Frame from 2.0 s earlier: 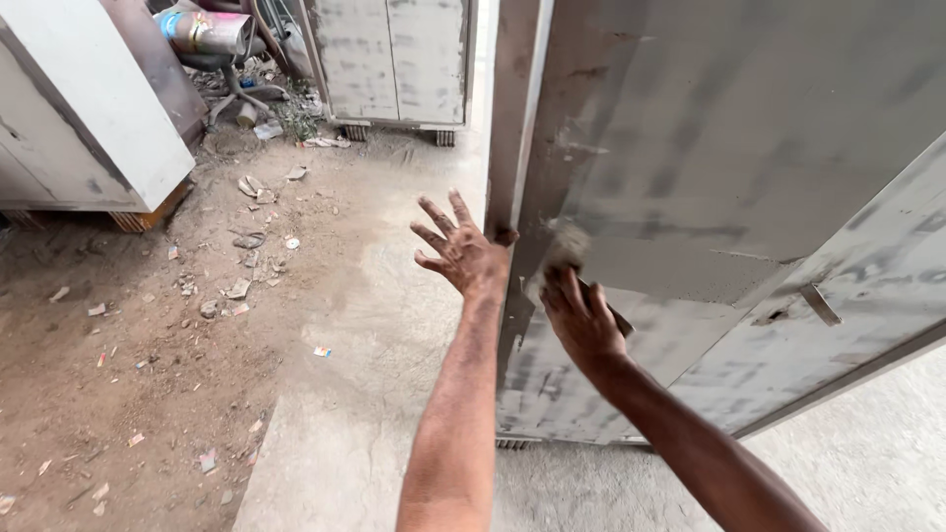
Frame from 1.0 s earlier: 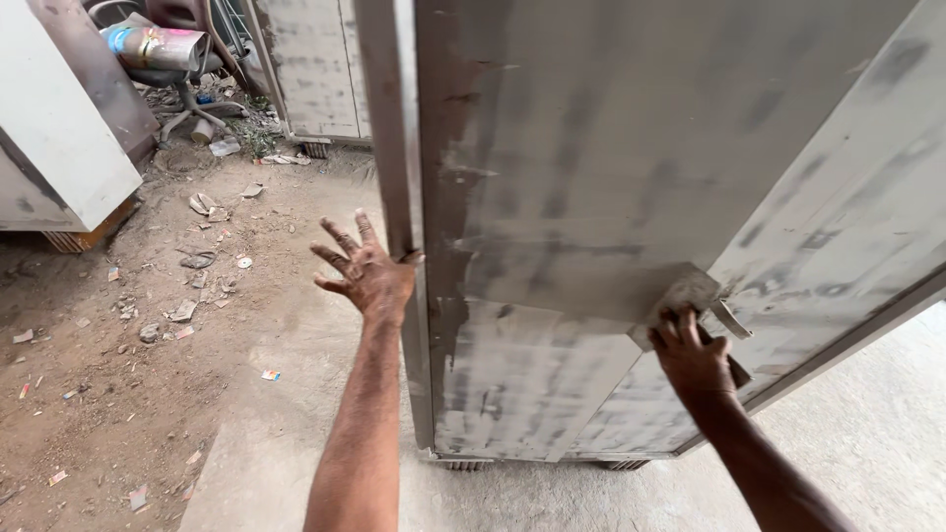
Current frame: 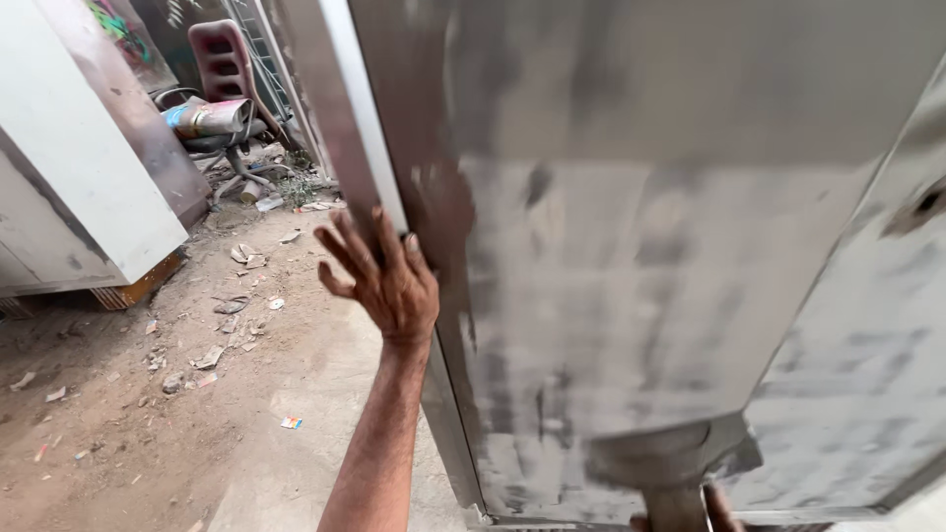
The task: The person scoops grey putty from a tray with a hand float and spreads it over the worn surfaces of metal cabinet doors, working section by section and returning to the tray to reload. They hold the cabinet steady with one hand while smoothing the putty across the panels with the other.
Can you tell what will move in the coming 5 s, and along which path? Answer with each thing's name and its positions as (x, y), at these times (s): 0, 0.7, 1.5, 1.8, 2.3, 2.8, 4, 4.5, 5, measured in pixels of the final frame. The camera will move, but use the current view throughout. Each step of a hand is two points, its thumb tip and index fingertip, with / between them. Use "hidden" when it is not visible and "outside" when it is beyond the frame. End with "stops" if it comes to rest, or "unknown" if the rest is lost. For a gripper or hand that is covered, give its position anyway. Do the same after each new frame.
wide metal putty float with handle: (673, 464) (564, 178) (537, 204) (627, 203) (817, 172) (884, 277) (619, 185) (882, 169) (858, 291)
left hand: (409, 239)/(379, 209) (442, 260)/(406, 231) (439, 260)/(406, 227) (440, 255)/(402, 221) (429, 260)/(384, 230) (424, 257)/(380, 232) (435, 254)/(394, 226) (425, 257)/(374, 232) (426, 251)/(377, 218)
right hand: (661, 503)/(657, 437) (533, 254)/(522, 185) (572, 270)/(520, 239) (651, 252)/(593, 233) (852, 214)/(764, 205) (893, 324)/(816, 284) (657, 250)/(606, 227) (896, 227)/(823, 214) (854, 327)/(794, 309)

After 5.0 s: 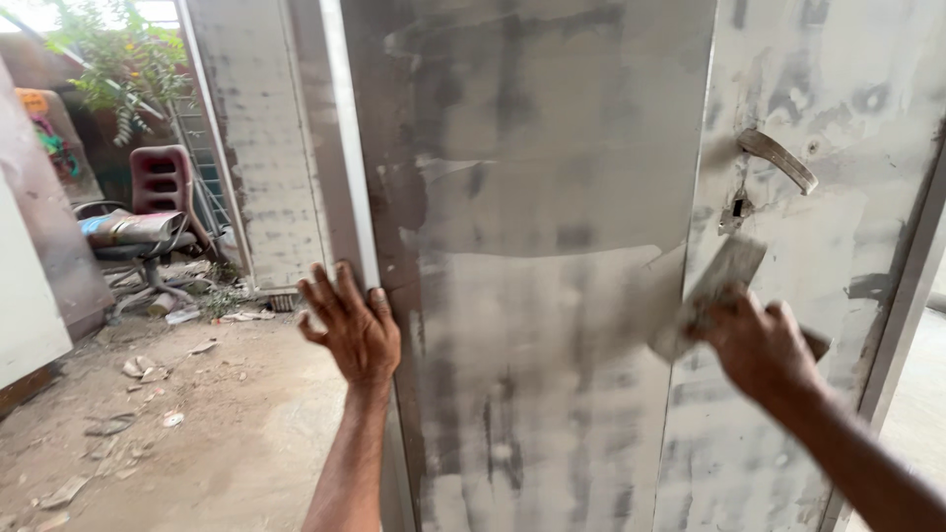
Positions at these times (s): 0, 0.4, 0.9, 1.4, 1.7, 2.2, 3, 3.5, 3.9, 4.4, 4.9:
wide metal putty float with handle: (717, 304) (538, 348) (503, 330) (488, 321) (537, 320) (666, 302) (753, 411) (646, 445) (492, 321) (517, 307) (681, 300)
left hand: (379, 273)/(336, 243) (400, 332)/(365, 293) (404, 348)/(369, 307) (405, 342)/(370, 302) (401, 346)/(358, 310) (416, 385)/(346, 326) (411, 394)/(343, 324) (416, 390)/(352, 316) (415, 386)/(363, 315) (415, 385)/(367, 323) (410, 397)/(357, 337)
right hand: (722, 332)/(680, 328) (535, 403)/(510, 358) (477, 379)/(471, 329) (515, 370)/(478, 347) (560, 359)/(520, 342) (699, 332)/(638, 327) (739, 434)/(742, 418) (640, 468)/(641, 438) (526, 373)/(478, 356) (559, 353)/(517, 338) (710, 341)/(662, 332)

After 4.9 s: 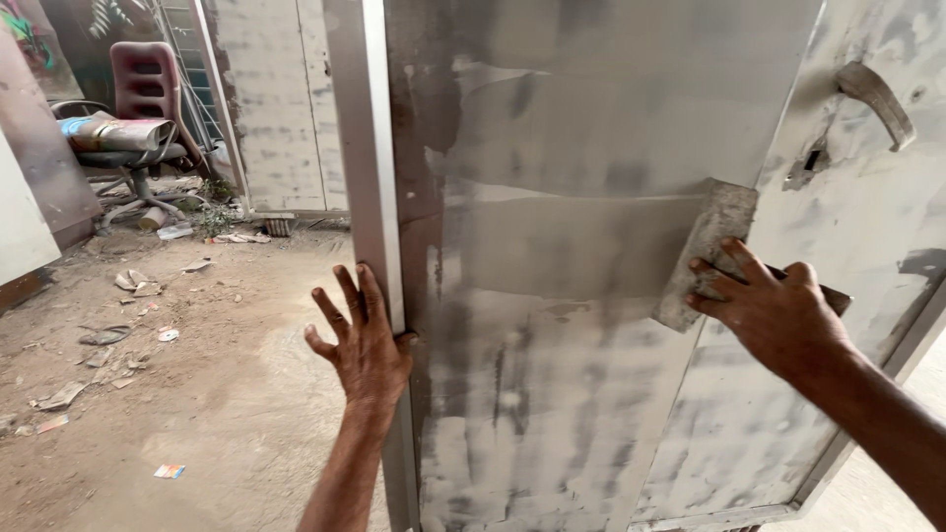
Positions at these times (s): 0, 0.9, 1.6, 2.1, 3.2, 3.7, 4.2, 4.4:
wide metal putty float with handle: (717, 259) (557, 385) (520, 372) (490, 347) (697, 335) (640, 418) (493, 328) (476, 318)
left hand: (414, 335)/(362, 269) (419, 331)/(354, 278) (419, 354)/(374, 296) (409, 346)/(375, 280) (400, 366)/(349, 302) (413, 362)/(358, 290) (409, 351)/(373, 276) (410, 356)/(376, 282)
right hand: (742, 304)/(690, 290) (558, 433)/(539, 385) (502, 423)/(488, 375) (511, 396)/(483, 367) (705, 354)/(661, 348) (655, 447)/(634, 421) (512, 381)/(487, 354) (498, 371)/(477, 346)

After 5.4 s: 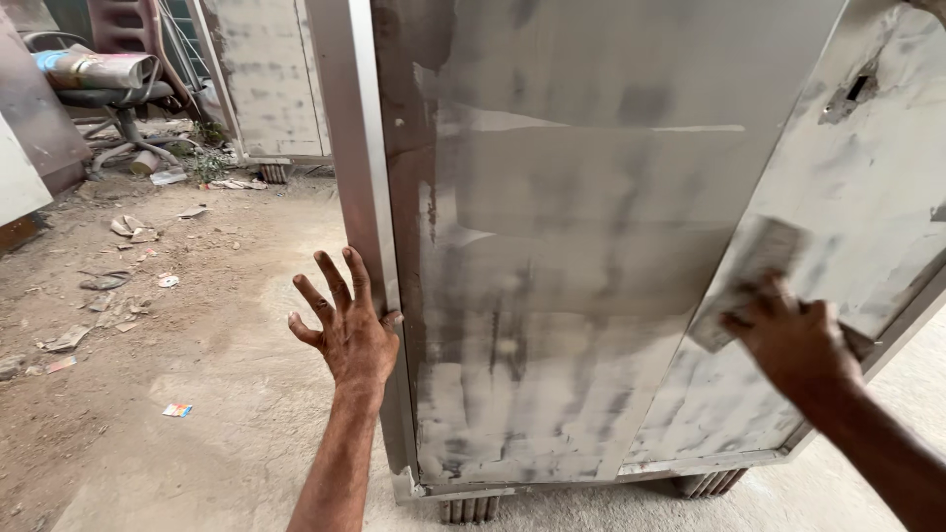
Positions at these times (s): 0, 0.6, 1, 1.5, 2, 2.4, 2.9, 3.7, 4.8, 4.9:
wide metal putty float with handle: (757, 291) (617, 477) (516, 432) (507, 340) (533, 396) (496, 339) (614, 345) (719, 344) (457, 321) (470, 324)
left hand: (398, 316)/(352, 251) (386, 326)/(325, 307) (386, 355)/(320, 339) (397, 367)/(327, 330) (407, 364)/(341, 328) (417, 354)/(342, 319) (401, 362)/(325, 320) (379, 368)/(306, 324) (411, 347)/(326, 321) (410, 348)/(326, 320)
right hand: (779, 337)/(741, 309) (615, 480)/(613, 441) (513, 484)/(512, 439) (479, 377)/(475, 340) (520, 431)/(498, 397) (518, 394)/(481, 362) (621, 384)/(583, 361) (719, 372)/(681, 359) (486, 365)/(462, 348) (500, 364)/(475, 349)

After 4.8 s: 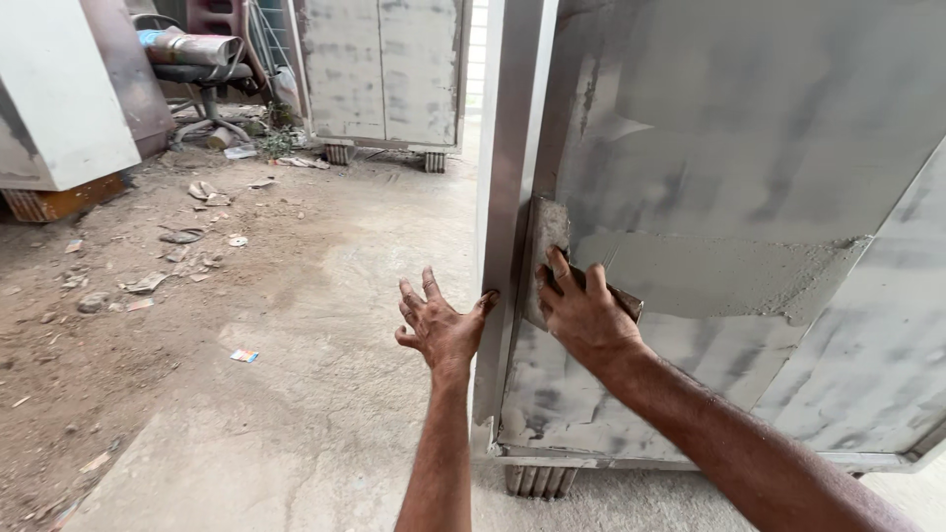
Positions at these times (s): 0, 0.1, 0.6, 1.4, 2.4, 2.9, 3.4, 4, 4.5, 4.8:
wide metal putty float with handle: (556, 266) (569, 271) (706, 296) (898, 392) (591, 360) (581, 400) (641, 367) (562, 344) (655, 358) (729, 368)
left hand: (507, 288)/(419, 256) (507, 288)/(418, 255) (503, 286)/(414, 249) (486, 292)/(411, 249) (498, 311)/(424, 272) (500, 317)/(421, 289) (504, 304)/(423, 283) (505, 302)/(424, 269) (496, 306)/(413, 262) (478, 316)/(409, 269)
right hand: (585, 316)/(559, 296) (600, 315)/(572, 299) (732, 353)/(687, 323) (892, 433)/(858, 398) (568, 405)/(570, 357) (557, 436)/(561, 393) (643, 417)/(614, 383) (581, 390)/(552, 363) (662, 398)/(632, 372) (740, 407)/(697, 377)

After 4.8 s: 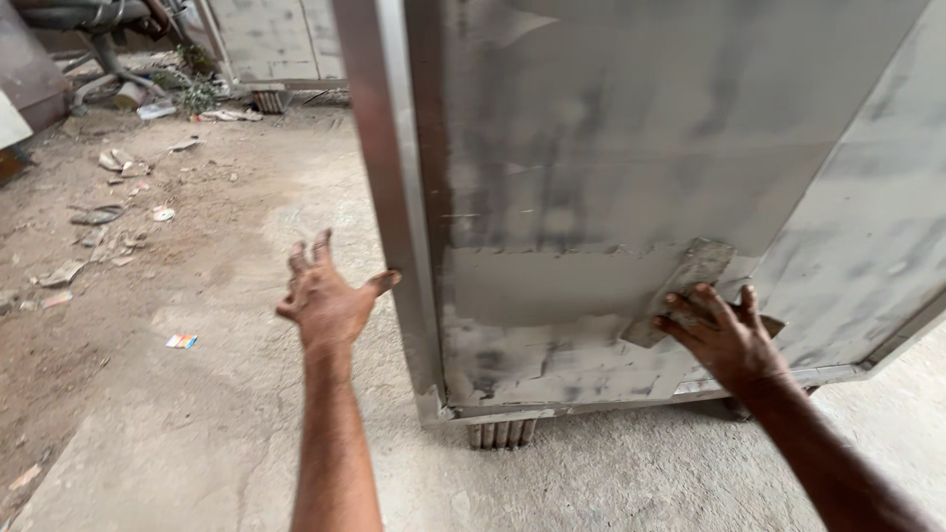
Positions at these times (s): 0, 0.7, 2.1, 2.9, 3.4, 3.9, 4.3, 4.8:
wide metal putty float with handle: (684, 297) (786, 334) (519, 277) (849, 301) (595, 418) (441, 477) outside hidden
left hand: (402, 276)/(318, 230) (384, 279)/(324, 242) (425, 248)/(361, 242) (412, 270)/(333, 239) (358, 239)/(268, 218) outside unknown
right hand: (696, 336)/(651, 310) (762, 348)/(749, 325) (542, 325)/(518, 302) (815, 352)/(800, 331) (616, 435)/(594, 416) (494, 514)/(458, 475) outside unknown

